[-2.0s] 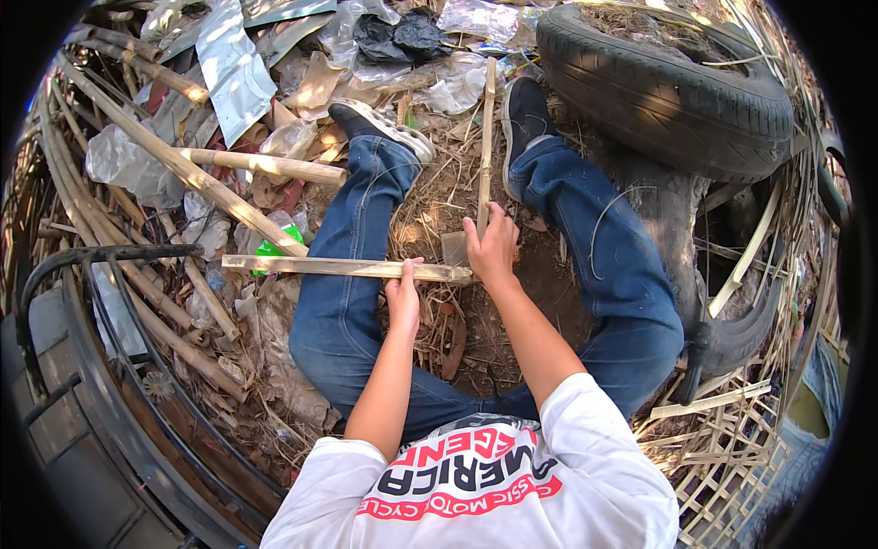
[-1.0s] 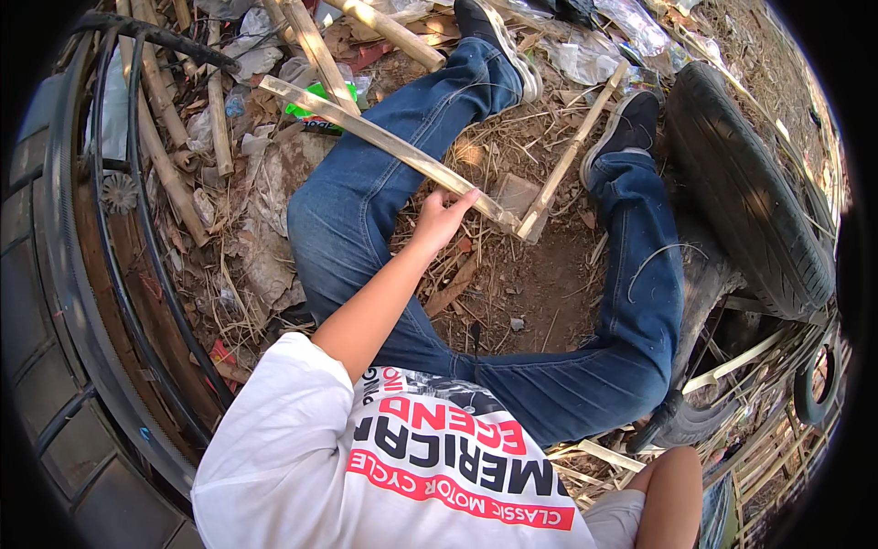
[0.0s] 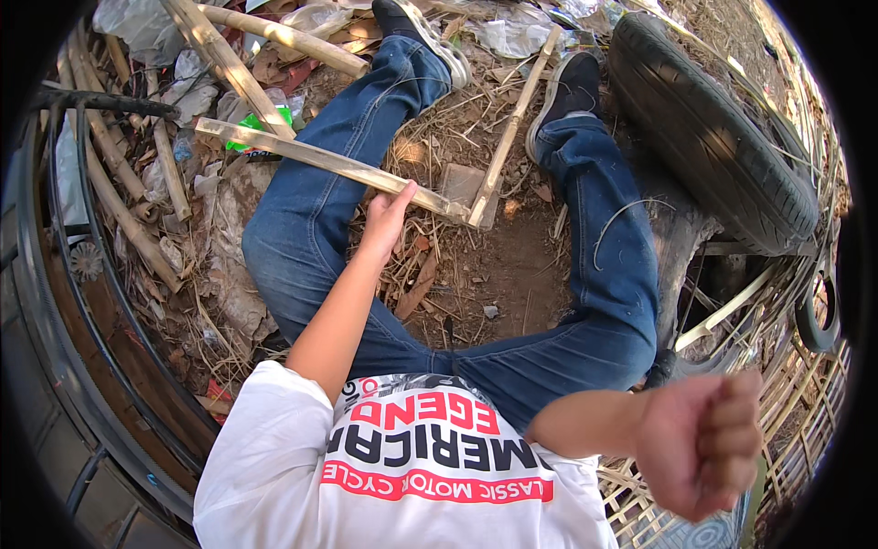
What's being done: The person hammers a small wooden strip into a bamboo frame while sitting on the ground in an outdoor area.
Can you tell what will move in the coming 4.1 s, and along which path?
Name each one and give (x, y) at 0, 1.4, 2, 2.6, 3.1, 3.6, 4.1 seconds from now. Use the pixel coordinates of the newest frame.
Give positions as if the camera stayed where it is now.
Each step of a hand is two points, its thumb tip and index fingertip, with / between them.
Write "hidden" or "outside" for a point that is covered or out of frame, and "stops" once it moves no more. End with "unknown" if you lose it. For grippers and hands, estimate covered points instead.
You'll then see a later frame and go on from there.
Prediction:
wide flat bamboo slat: (336, 163) (364, 111) (351, 132) (350, 142) (362, 113) (350, 157) (347, 156)
narrow bamboo stick: (514, 124) (529, 117) (550, 82) (532, 108) (596, 75) (516, 107) (514, 115)
left hand: (415, 183)/(415, 186) (428, 154)/(434, 158) (410, 153)/(419, 153) (421, 170)/(423, 169) (441, 149)/(446, 151) (417, 176)/(417, 178) (412, 178)/(415, 173)
right hand: (710, 452)/(686, 436) (495, 209)/(485, 213) (493, 204)/(486, 200) (483, 211)/(477, 208) (506, 204)/(502, 196) (479, 205)/(476, 204) (477, 213)/(485, 216)

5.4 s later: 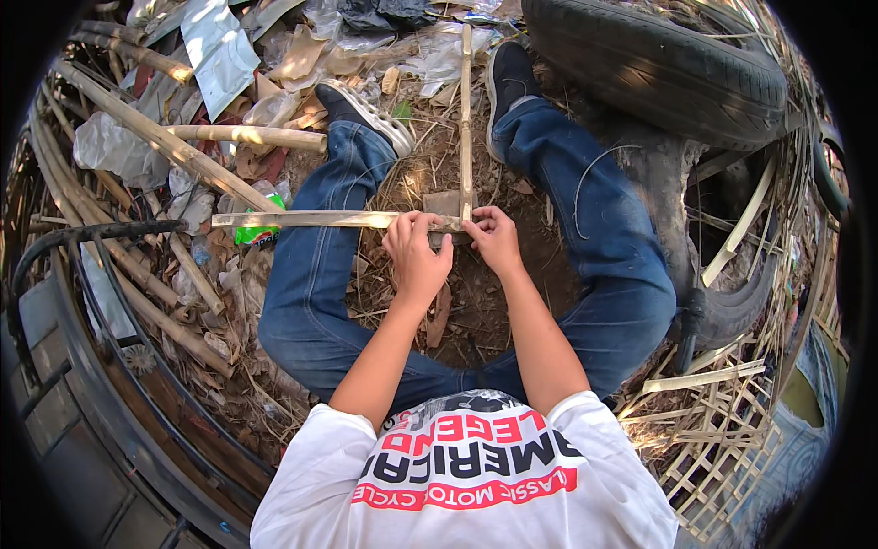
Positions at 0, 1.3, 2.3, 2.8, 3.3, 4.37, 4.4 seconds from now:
left hand: (447, 238)/(435, 222) (418, 254)/(408, 236) (405, 248)/(391, 235) (402, 246)/(390, 233) (401, 246)/(387, 233) (487, 371)/(478, 309) (489, 387)/(480, 323)
right hand: (463, 222)/(473, 216) (639, 386)/(633, 390) (606, 371)/(616, 366) (603, 375)/(608, 372) (615, 367)/(622, 370) (518, 377)/(514, 377) (514, 381)/(509, 381)

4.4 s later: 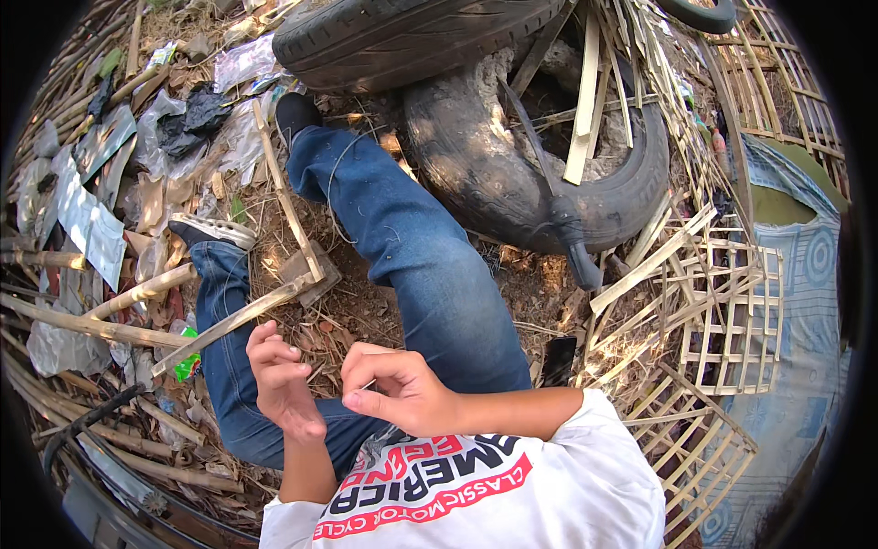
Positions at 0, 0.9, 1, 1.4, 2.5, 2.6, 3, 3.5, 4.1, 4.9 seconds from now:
hammer with wooden handle: hidden hidden hidden hidden hidden hidden (768, 248) (679, 198) (506, 263) (406, 332)
left hand: (333, 416)/(307, 367) (243, 406)/(235, 393) (230, 402)/(222, 394) (236, 344)/(226, 346) (265, 328)/(256, 328) (279, 312)/(273, 310) (306, 283)/(304, 279) (322, 266)/(319, 264) (323, 269)/(321, 266) (325, 274)/(318, 271)
right hand: (350, 403)/(349, 403) (503, 385)/(504, 382) (559, 349)/(556, 350) (565, 411)/(574, 409) (633, 238)/(650, 249) (652, 242)/(667, 251) (736, 243)/(746, 247) (719, 238)/(738, 212) (489, 282)/(535, 249) (381, 337)/(379, 326)

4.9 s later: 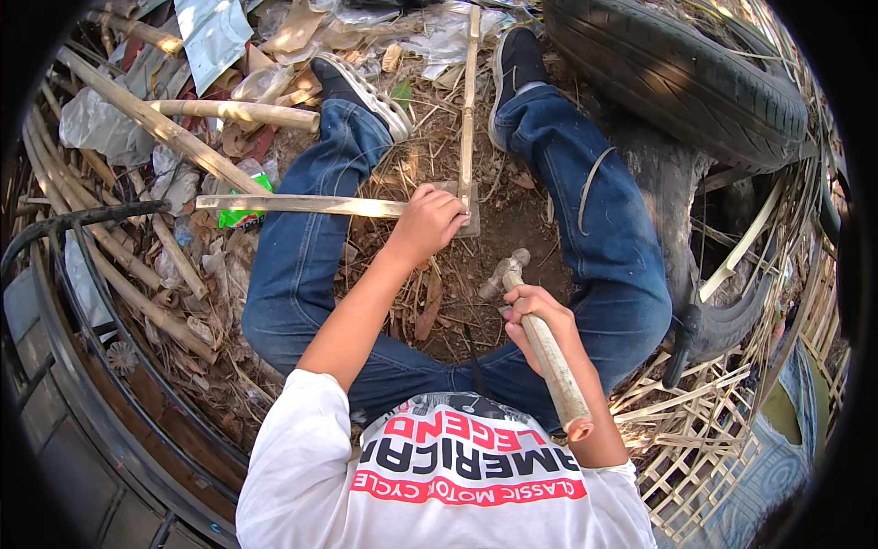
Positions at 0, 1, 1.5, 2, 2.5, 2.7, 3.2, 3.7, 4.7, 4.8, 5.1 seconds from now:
hammer with wooden handle: (538, 336) (486, 361) (519, 324) (499, 229) (493, 226) (496, 225) (502, 247) (494, 281) (504, 279) stops
right hand: (509, 325)/(517, 316) (466, 377)/(488, 324) (509, 343)/(524, 301) (469, 223)/(485, 225) (465, 217)/(481, 215) (465, 219)/(483, 216) (485, 239)/(491, 249) (481, 285)/(485, 296) (492, 282)/(495, 294) stops

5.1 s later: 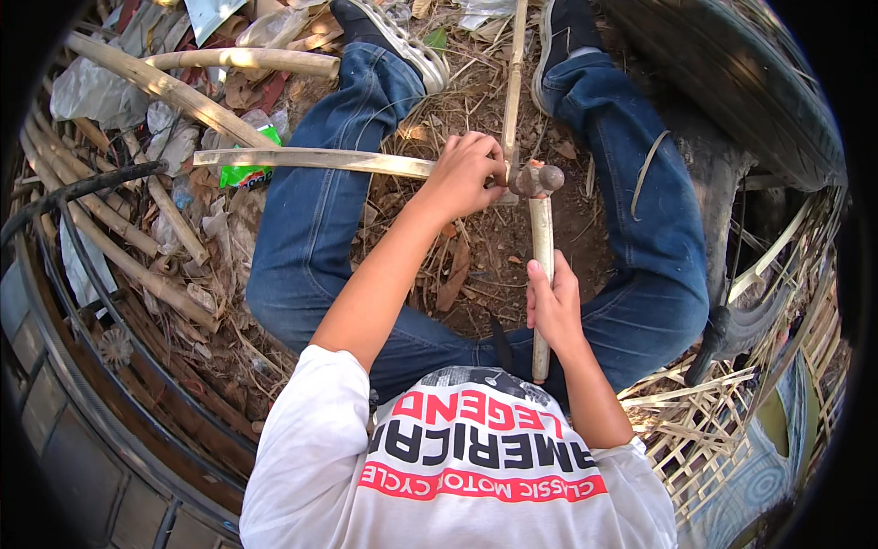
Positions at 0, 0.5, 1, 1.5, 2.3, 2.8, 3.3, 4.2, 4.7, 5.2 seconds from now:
narrow bamboo stick: (514, 80) (519, 81) (521, 85) (519, 87) (521, 95) (521, 95) (524, 95) (526, 100) stops

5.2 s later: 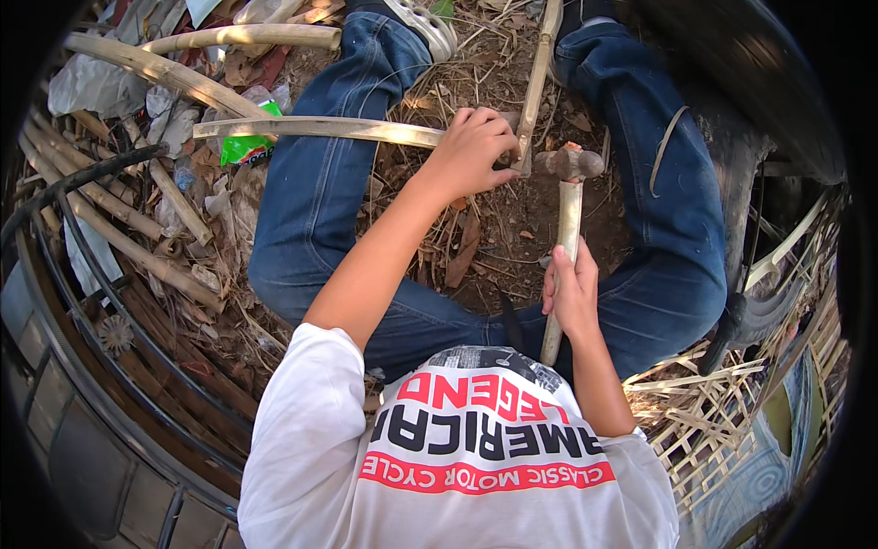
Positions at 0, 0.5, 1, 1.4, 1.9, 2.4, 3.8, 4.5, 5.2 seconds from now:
narrow bamboo stick: (538, 75) (541, 66) (541, 66) (551, 61) (534, 63) (535, 63) (533, 58) (530, 62) (526, 62)
hammer with wooden handle: (567, 243) (570, 240) (621, 238) (610, 237) (548, 197) (535, 190) (565, 235) (570, 228) (560, 228)
left hand: (509, 173)/(512, 154) (508, 170)/(526, 135) (544, 109)/(514, 94) (550, 90)/(536, 89) (526, 101)/(517, 100) (527, 103)/(516, 96) (515, 144)/(514, 100) stops
right hand: (558, 244)/(553, 255) (560, 241)/(554, 249) (607, 241)/(596, 243) (598, 242)/(588, 246) (524, 189)/(537, 197) (513, 166)/(527, 181) (549, 235)/(547, 245) stops

